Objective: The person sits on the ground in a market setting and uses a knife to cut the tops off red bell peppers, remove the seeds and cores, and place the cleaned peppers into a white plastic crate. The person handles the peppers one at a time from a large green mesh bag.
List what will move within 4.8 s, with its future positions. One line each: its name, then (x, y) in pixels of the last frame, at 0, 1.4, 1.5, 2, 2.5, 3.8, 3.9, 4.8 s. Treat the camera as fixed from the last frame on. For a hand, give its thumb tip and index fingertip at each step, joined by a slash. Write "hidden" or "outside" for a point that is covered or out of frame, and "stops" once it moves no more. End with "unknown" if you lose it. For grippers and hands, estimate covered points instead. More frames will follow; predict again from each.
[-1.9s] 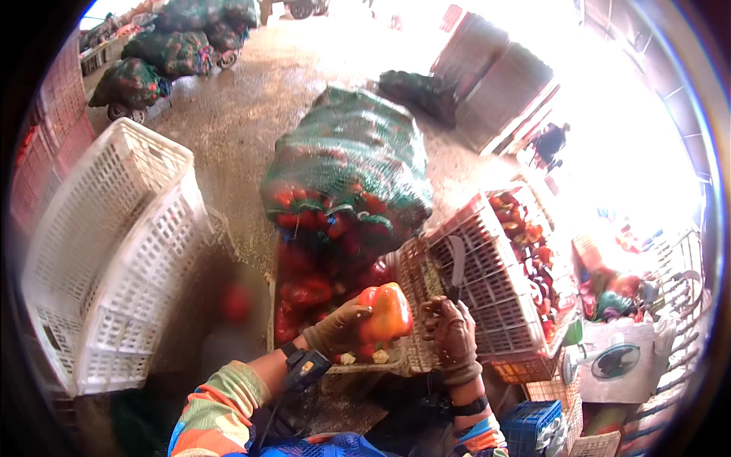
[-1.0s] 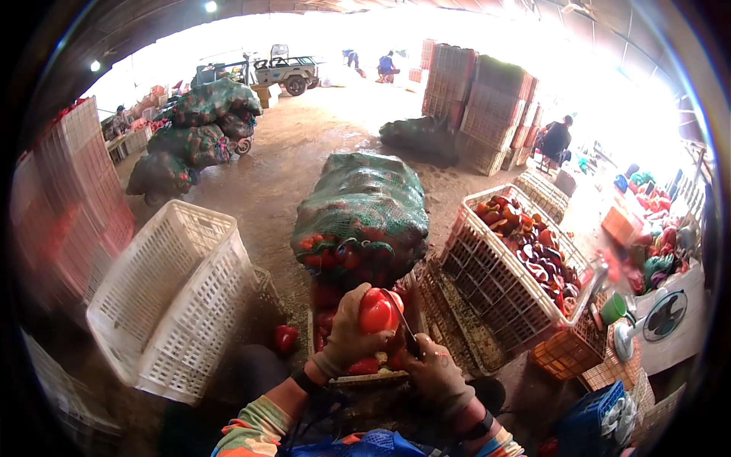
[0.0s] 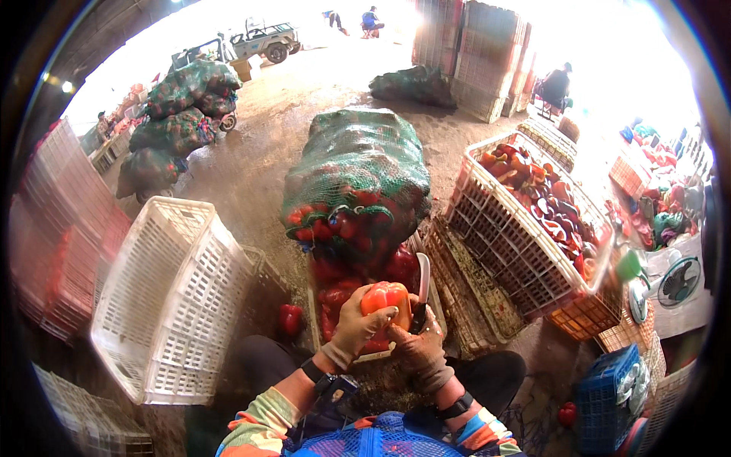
curved knife with yellow handle: (421, 297) (425, 304) (431, 306) (299, 255) (374, 293) (415, 311) (413, 312) (421, 288)
orange-red bell pepper: (386, 305) (361, 304) (347, 295) (320, 297) (355, 307) (166, 313) (157, 313) hidden
large red bell pepper: hidden hidden hidden hidden hidden (321, 269) (328, 277) (380, 286)
left hand: (394, 308)/(386, 286) (325, 287)/(354, 279) (304, 283)/(334, 272) (292, 292)/(313, 278) (333, 293)/(344, 288) (343, 295)/(323, 273) (346, 306)/(332, 279) (388, 322)/(368, 277)
right hand: (386, 325)/(403, 300) (407, 330)/(399, 330) (410, 326)/(404, 325) (293, 303)/(295, 271) (349, 328)/(354, 309) (398, 321)/(404, 316) (398, 324)/(403, 320) (423, 290)/(395, 302)

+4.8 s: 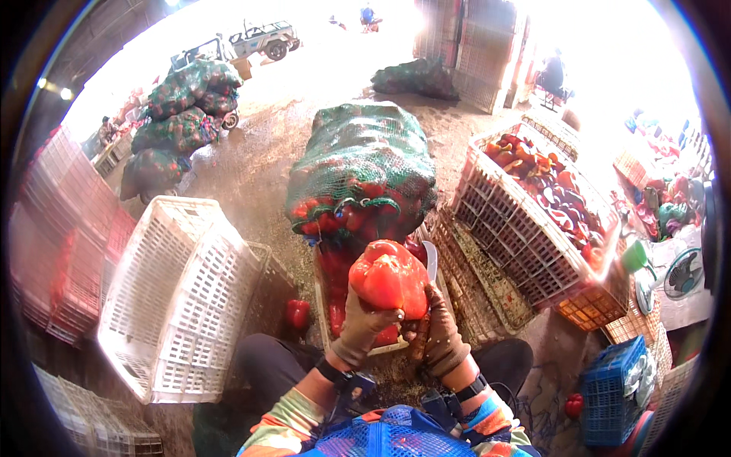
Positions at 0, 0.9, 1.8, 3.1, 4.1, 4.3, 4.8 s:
curved knife with yellow handle: (431, 280) (397, 310) (438, 285) (444, 285) (418, 281) (378, 269) (373, 265)
large red bell pepper: (389, 279) (360, 276) (389, 300) (351, 272) (346, 313) (258, 289) (156, 308)
left hand: (399, 315)/(377, 270) (357, 285)/(341, 264) (366, 285)/(385, 283) (336, 270)/(347, 267) (318, 292)/(335, 286) (231, 281)/(239, 272) (173, 280)/(160, 276)
right hand: (433, 282)/(405, 295) (396, 327)/(402, 324) (423, 302)/(413, 286) (404, 306)/(408, 292) (396, 316)/(385, 306) (357, 297)/(345, 284) (350, 249)/(350, 248)

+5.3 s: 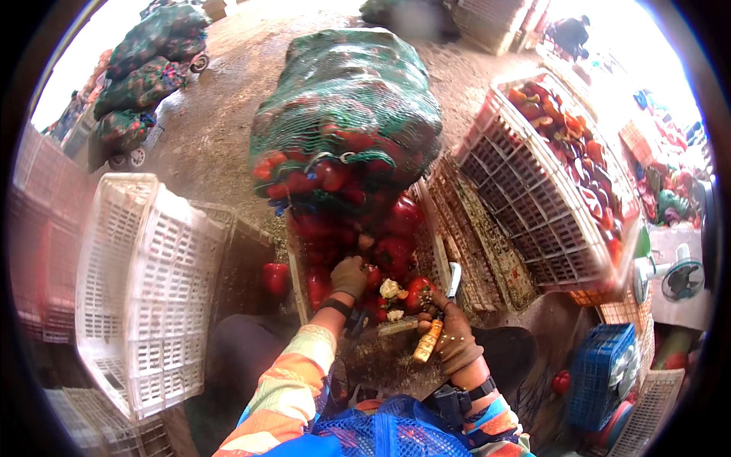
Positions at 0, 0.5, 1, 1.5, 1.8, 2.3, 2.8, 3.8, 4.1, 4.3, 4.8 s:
curved knife with yellow handle: (443, 308) (407, 298) (455, 281) (474, 273) (467, 267) (443, 305) (415, 265) (432, 311) (413, 312) (439, 280) (443, 301)
long red bell pepper: (369, 278) (383, 267) (414, 275) (415, 297) (413, 298) (446, 263) (308, 273) hidden hidden hidden (123, 311)
lobed red bell pepper: hidden hidden hidden hidden hidden hidden hidden (390, 262) (396, 267) (388, 292) (370, 323)
left hand: (369, 270)/(360, 262) (346, 283)/(344, 276) (374, 323)/(373, 312) (392, 349)/(393, 329) (392, 358)/(408, 350) (348, 305)/(344, 288) (295, 288)/(298, 277) (387, 263)/(382, 264) (371, 278)/(376, 281) (355, 314)/(361, 302) (370, 341)/(365, 279)
right hand: (436, 293)/(427, 295) (401, 289)/(380, 287) (406, 302)/(398, 285) (429, 281)/(430, 270) (426, 270)/(427, 262) (465, 258)/(464, 255) (372, 270)/(373, 259) (431, 289)/(422, 290) (421, 284)/(404, 288) (432, 297)/(410, 284) (408, 338)/(399, 297)

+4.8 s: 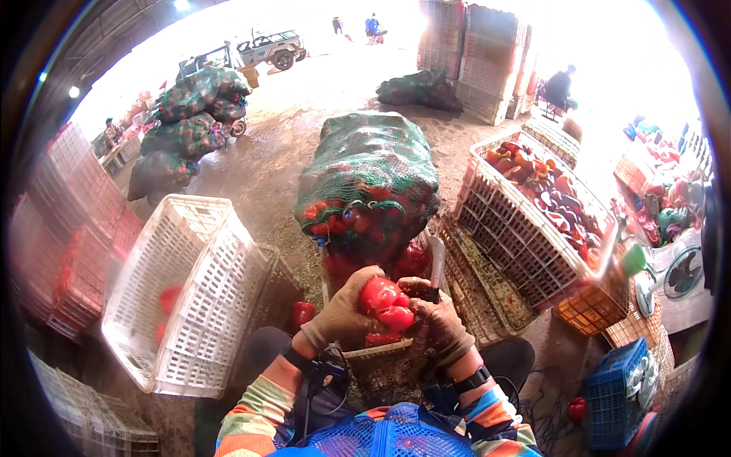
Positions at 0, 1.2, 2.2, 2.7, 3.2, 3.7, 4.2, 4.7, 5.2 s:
curved knife with yellow handle: (435, 280) (408, 306) (380, 281) (434, 278) (384, 276) (436, 255) (390, 278) (421, 281) (443, 314)
lobed red bell pepper: (386, 303) (336, 237) (386, 265) (362, 265) (353, 265) (341, 268) (342, 274) (157, 260) hidden
left hand: (386, 324)/(383, 272) (327, 227)/(335, 227) (368, 254)/(379, 262) (344, 255)/(361, 253) (339, 252)/(361, 251) (319, 249)/(348, 245) (323, 248)/(346, 247) (184, 260)/(200, 238) (374, 320)/(353, 315)
right hand: (412, 303)/(406, 283) (398, 327)/(401, 323) (377, 307)/(384, 278) (416, 278)/(408, 281) (387, 292)/(384, 276) (410, 274)/(413, 269) (390, 287)/(389, 276) (408, 296)/(415, 278) (433, 297)/(430, 298)

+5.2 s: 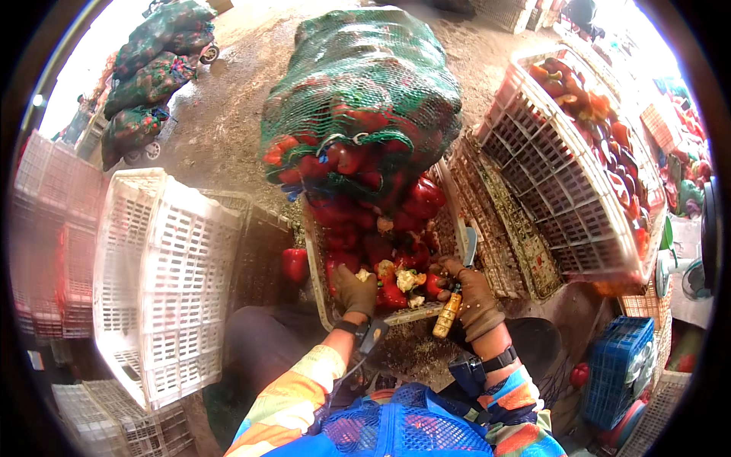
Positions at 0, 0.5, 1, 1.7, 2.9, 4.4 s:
curved knife with yellow handle: (459, 286) (460, 284) (499, 279) (464, 301) (454, 295) (463, 289)
blocky red bell pepper: (435, 282) (435, 282) (429, 269) (419, 247) (375, 316) (402, 298)
left hand: (374, 273)/(349, 267) (393, 307)/(391, 279) (439, 290)/(447, 266) (404, 243)/(400, 237) (337, 366)/(381, 279) (393, 324)/(387, 242)
right hand: (448, 263)/(443, 260) (459, 259)/(448, 259) (500, 257)/(490, 254) (463, 276)/(451, 277) (414, 336)/(424, 278) (414, 334)/(418, 274)

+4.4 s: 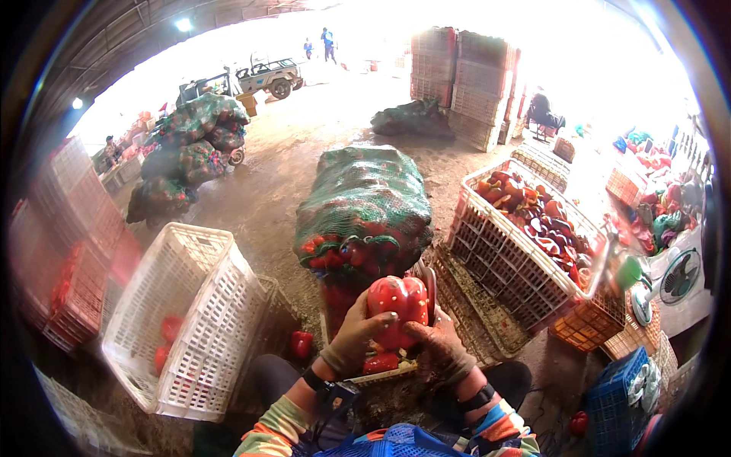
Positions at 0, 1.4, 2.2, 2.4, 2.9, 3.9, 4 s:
curved knife with yellow handle: (432, 303) (409, 356) (309, 306) (347, 307) (377, 313) (423, 338) (426, 339)
blocky red bell pepper: (397, 310) (368, 316) (278, 305) (303, 316) (357, 328) (267, 293) (241, 284)
left hand: (393, 313)/(389, 282) (323, 319)/(350, 294) (281, 297)/(303, 279) (300, 302)/(327, 295) (349, 313)/(369, 312) (249, 304)/(281, 290) (200, 301)/(239, 271)
right hand: (405, 325)/(406, 301) (422, 329)/(406, 330) (317, 321)/(299, 291) (337, 336)/(326, 304) (364, 350)/(367, 323) (394, 320)/(404, 309) (396, 323)/(411, 308)

